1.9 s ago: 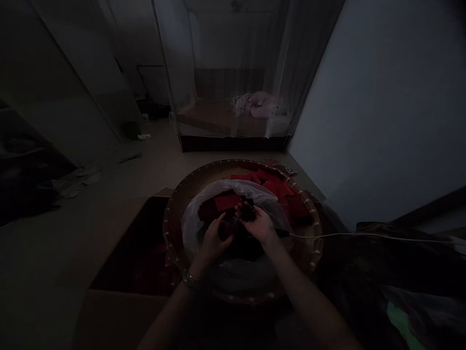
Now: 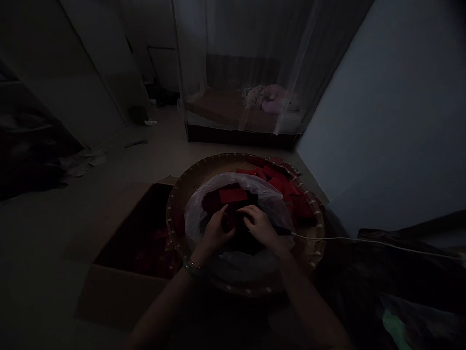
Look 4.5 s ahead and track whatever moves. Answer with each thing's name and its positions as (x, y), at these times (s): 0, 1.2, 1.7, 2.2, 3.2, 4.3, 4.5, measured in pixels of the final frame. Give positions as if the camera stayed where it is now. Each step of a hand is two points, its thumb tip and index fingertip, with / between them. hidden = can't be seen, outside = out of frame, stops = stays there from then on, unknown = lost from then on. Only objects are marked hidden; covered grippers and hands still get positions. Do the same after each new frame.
small red box: (232, 219) (234, 225) (234, 223) (234, 222) (235, 225) (248, 217) (248, 222)
left hand: (233, 228)/(228, 205) (236, 233)/(237, 217) (235, 232)/(236, 216) (234, 231)/(234, 213) (237, 231)/(237, 219) (247, 234)/(243, 235) (247, 239)/(244, 239)
right hand: (246, 218)/(236, 213) (243, 220)/(237, 219) (244, 221)/(233, 216) (240, 227)/(237, 218) (239, 219)/(238, 220) (255, 202)/(254, 207) (247, 209)/(248, 211)

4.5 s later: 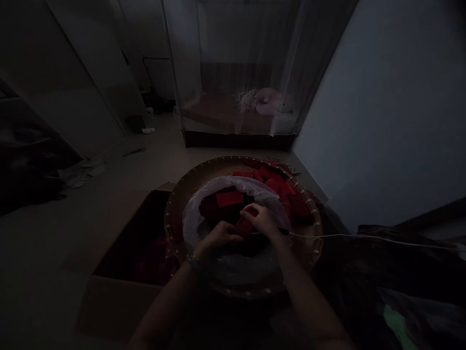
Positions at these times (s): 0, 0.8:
left hand: (243, 241)/(241, 242) (243, 234)/(243, 231)
right hand: (242, 211)/(244, 213) (237, 223)/(241, 221)

